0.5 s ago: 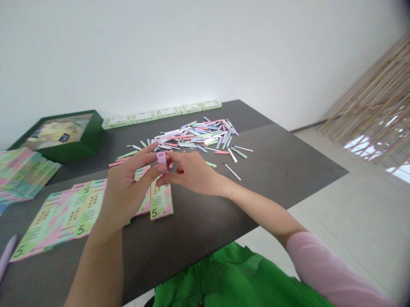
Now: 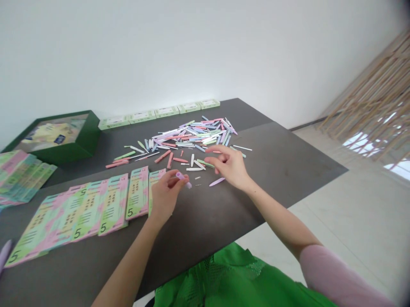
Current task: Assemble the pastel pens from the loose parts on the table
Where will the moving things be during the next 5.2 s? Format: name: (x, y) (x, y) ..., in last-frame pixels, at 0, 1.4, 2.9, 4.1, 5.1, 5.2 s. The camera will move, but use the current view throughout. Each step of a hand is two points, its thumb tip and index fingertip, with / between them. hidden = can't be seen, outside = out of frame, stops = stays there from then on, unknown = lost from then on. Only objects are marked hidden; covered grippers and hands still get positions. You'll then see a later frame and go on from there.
lilac pen barrel with clip: (183, 179) (151, 165) (167, 163) (173, 169) (168, 159) (168, 158)
left hand: (186, 176)/(182, 174) (151, 153)/(150, 151) (175, 158)/(170, 155) (180, 166)/(171, 168) (178, 158)/(170, 158) (179, 157)/(170, 157)
right hand: (204, 158)/(203, 155) (213, 168)/(211, 168) (219, 164)/(216, 164) (210, 164)/(211, 162) (222, 160)/(218, 159) (222, 160)/(218, 160)

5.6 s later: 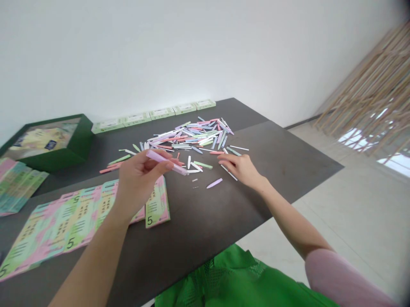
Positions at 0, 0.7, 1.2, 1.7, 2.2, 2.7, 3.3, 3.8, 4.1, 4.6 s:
lilac pen barrel with clip: (167, 163) (180, 175) (160, 163) (151, 164) (161, 177) (174, 186) (172, 183) (169, 186) (166, 185) (160, 178)
white ink refill: (229, 173) (229, 173) (229, 173) (229, 173) (229, 172) (220, 150) hidden (157, 152) (157, 162) (155, 158)
left hand: (175, 161)/(171, 160) (185, 175)/(182, 174) (169, 158)/(165, 158) (164, 157)/(160, 159) (172, 168)/(169, 178) (183, 181)/(181, 187) (182, 184)/(176, 191) (178, 181)/(169, 193) (168, 179)/(168, 192) (164, 176)/(166, 184)
right hand: (221, 162)/(216, 162) (220, 167)/(218, 165) (227, 162)/(221, 161) (220, 162)/(222, 159) (224, 168)/(225, 164) (214, 142)/(214, 149) (172, 131)/(175, 142) (149, 158)/(152, 157) (156, 169)/(158, 168) (148, 146)/(160, 149)

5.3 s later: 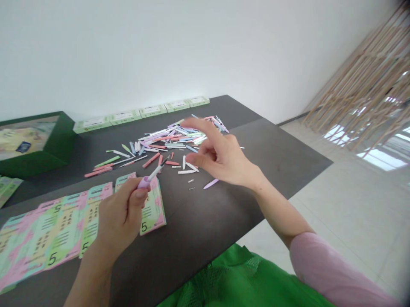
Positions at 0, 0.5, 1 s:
lilac pen barrel with clip: (138, 188) (152, 201) (147, 204)
white ink refill: (152, 175) (169, 190) (167, 191)
lilac tapered pen tip section: (211, 183) (209, 185) (205, 157)
left hand: (138, 187)/(144, 194) (155, 200)/(159, 199) (149, 201)/(158, 198)
right hand: (186, 158)/(179, 127) (208, 192)/(207, 186) (210, 146)/(196, 155)

